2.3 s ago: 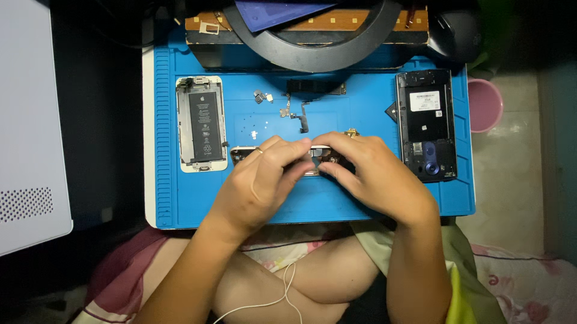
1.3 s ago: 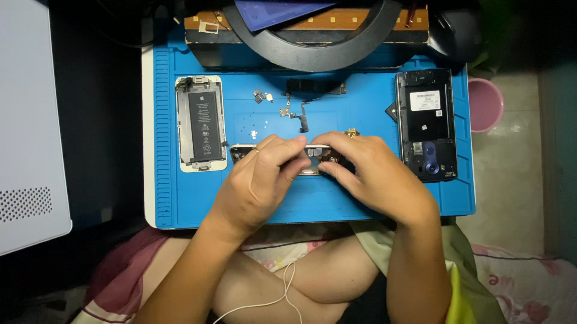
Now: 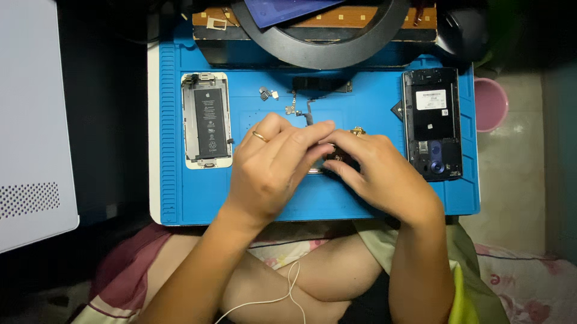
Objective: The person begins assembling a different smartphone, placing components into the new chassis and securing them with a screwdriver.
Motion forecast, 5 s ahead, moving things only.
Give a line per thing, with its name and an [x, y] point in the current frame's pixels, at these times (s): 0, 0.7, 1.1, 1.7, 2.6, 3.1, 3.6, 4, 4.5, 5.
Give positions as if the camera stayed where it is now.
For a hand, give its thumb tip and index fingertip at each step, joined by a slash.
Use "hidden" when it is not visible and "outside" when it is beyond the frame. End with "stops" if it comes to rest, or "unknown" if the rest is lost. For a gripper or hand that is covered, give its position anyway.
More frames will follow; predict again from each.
gold smartphone chassis: [316, 163] [317, 161] [316, 161] [323, 158] [327, 145] [339, 158] [330, 184] [317, 178] [314, 185] [314, 185]
gold precision screwdriver: hidden hidden hidden hidden [209, 113] [225, 101] [200, 99] [227, 128] [298, 153] [300, 149]
left hand: [326, 141]/[327, 124] [316, 140]/[330, 116] [318, 141]/[324, 111] [317, 149]/[335, 124] [226, 116]/[208, 105] [241, 113]/[231, 103] [220, 107]/[202, 91] [231, 119]/[201, 130] [286, 152]/[291, 146] [286, 149]/[294, 144]
right hand: [326, 163]/[326, 158] [324, 163]/[321, 152] [324, 163]/[326, 157] [326, 165]/[329, 156] [360, 156]/[356, 140] [372, 140]/[372, 134] [335, 124]/[319, 122] [349, 112]/[292, 107] [332, 119]/[284, 113] [330, 121]/[285, 114]

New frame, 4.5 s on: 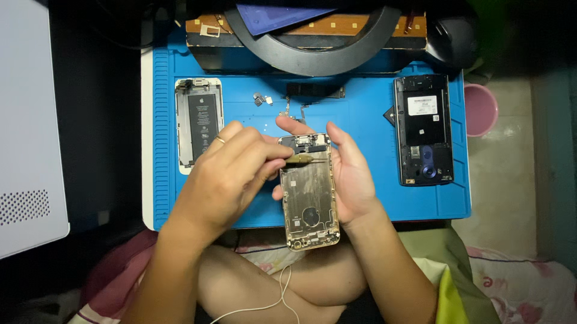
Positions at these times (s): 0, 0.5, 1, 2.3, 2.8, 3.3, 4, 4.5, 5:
left hand: [281, 159]/[286, 152] [281, 155]/[288, 151] [282, 154]/[289, 151] [288, 163]/[290, 157] [289, 164]/[277, 162] [290, 164]/[283, 162] [293, 163]/[287, 162] [293, 163]/[288, 150] [285, 159]/[290, 149]

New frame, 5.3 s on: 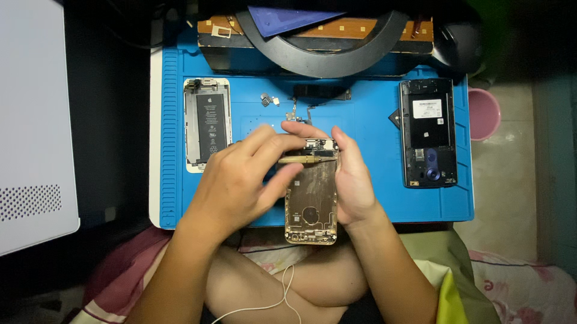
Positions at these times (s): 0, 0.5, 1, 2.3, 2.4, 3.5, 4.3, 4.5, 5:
gold smartphone chassis: [312, 191] [316, 188] [349, 183] [349, 190] [350, 186] [322, 173] [323, 174] [322, 174] [314, 180]
gold precision screwdriver: [288, 159] [290, 160] [248, 153] [221, 134] [216, 132] [218, 113] [203, 119] [212, 121] [276, 160]
left hand: [297, 166]/[299, 146] [282, 157]/[289, 154] [239, 146]/[242, 153] [227, 123]/[236, 131] [212, 113]/[227, 130] [243, 124]/[226, 118] [215, 115]/[200, 107] [226, 118]/[207, 106] [287, 167]/[264, 139]
right hand: [333, 128]/[287, 125] [344, 123]/[290, 122] [357, 138]/[347, 126] [361, 143]/[347, 126] [366, 139]/[352, 121] [356, 161]/[338, 143] [341, 205]/[336, 148] [342, 203]/[338, 150] [331, 208]/[326, 167]

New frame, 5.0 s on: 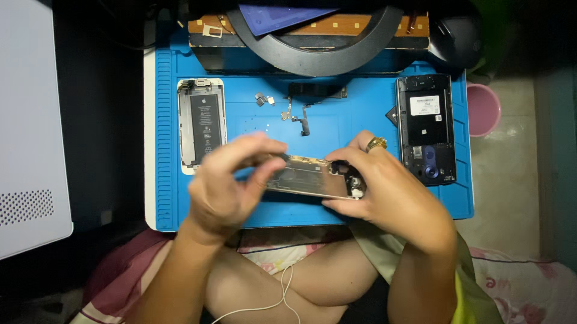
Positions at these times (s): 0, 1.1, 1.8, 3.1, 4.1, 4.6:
gold smartphone chassis: [311, 178] [323, 179] [345, 185] [336, 179] [305, 178] [304, 181]
gold precision screwdriver: [270, 158] [265, 157] hidden hidden [215, 115] [205, 119]
left hand: [282, 166]/[258, 137] [310, 180]/[318, 161] [323, 181]/[349, 171] [316, 171]/[342, 156] [227, 116]/[211, 106] [215, 115]/[197, 109]
right hand: [329, 207]/[323, 165] [319, 206]/[319, 167] [317, 200]/[328, 178] [319, 202]/[323, 173] [331, 214]/[321, 166] [330, 219]/[320, 166]

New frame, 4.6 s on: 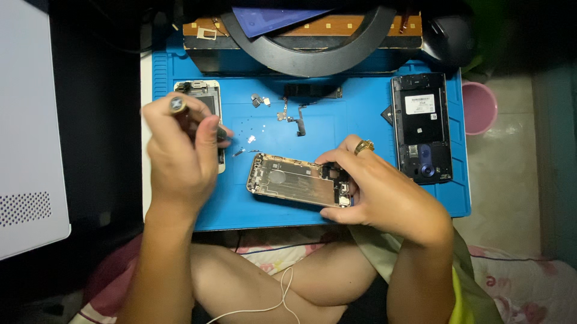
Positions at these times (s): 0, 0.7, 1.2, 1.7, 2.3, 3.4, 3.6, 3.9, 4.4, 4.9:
gold smartphone chassis: [300, 181] [319, 185] [324, 185] [324, 185] [323, 185] [325, 178] [325, 177] [321, 177] [326, 176] [313, 185]
left hand: [210, 116]/[192, 111] [309, 182]/[303, 173] [314, 188]/[313, 173] [314, 186]/[311, 174] [316, 183]/[311, 173] [333, 186]/[354, 185] [329, 182]/[352, 180] [329, 181]/[352, 173] [324, 184]/[349, 170] [302, 175]/[301, 151]
right hand: [326, 219]/[316, 166] [321, 217]/[319, 171] [319, 215]/[317, 172] [319, 214]/[318, 172] [320, 214]/[317, 171] [325, 198]/[331, 184] [326, 204]/[318, 169] [318, 205]/[315, 181] [320, 207]/[315, 175] [320, 221]/[318, 171]

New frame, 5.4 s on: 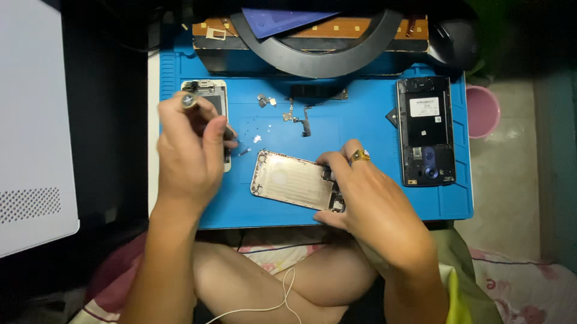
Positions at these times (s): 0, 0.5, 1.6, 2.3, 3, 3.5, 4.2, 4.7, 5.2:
gold smartphone chassis: [298, 183] [301, 181] [292, 181] [277, 186] [277, 186] [277, 186] [277, 186] [293, 179] [359, 154]
gold precision screwdriver: [206, 115] [218, 117] [175, 121] [168, 110] [175, 106] [188, 113] [189, 117] [193, 112] [190, 121]
left hand: [218, 117]/[207, 110] [229, 122]/[218, 108] [180, 117]/[168, 110] [167, 104]/[163, 102] [176, 104]/[171, 97] [188, 107]/[186, 102] [191, 114]/[185, 105] [198, 110]/[190, 103] [196, 114]/[187, 108]
right hand: [319, 220]/[324, 168] [322, 190]/[332, 163] [315, 172]/[324, 174] [272, 160]/[279, 162] unknown

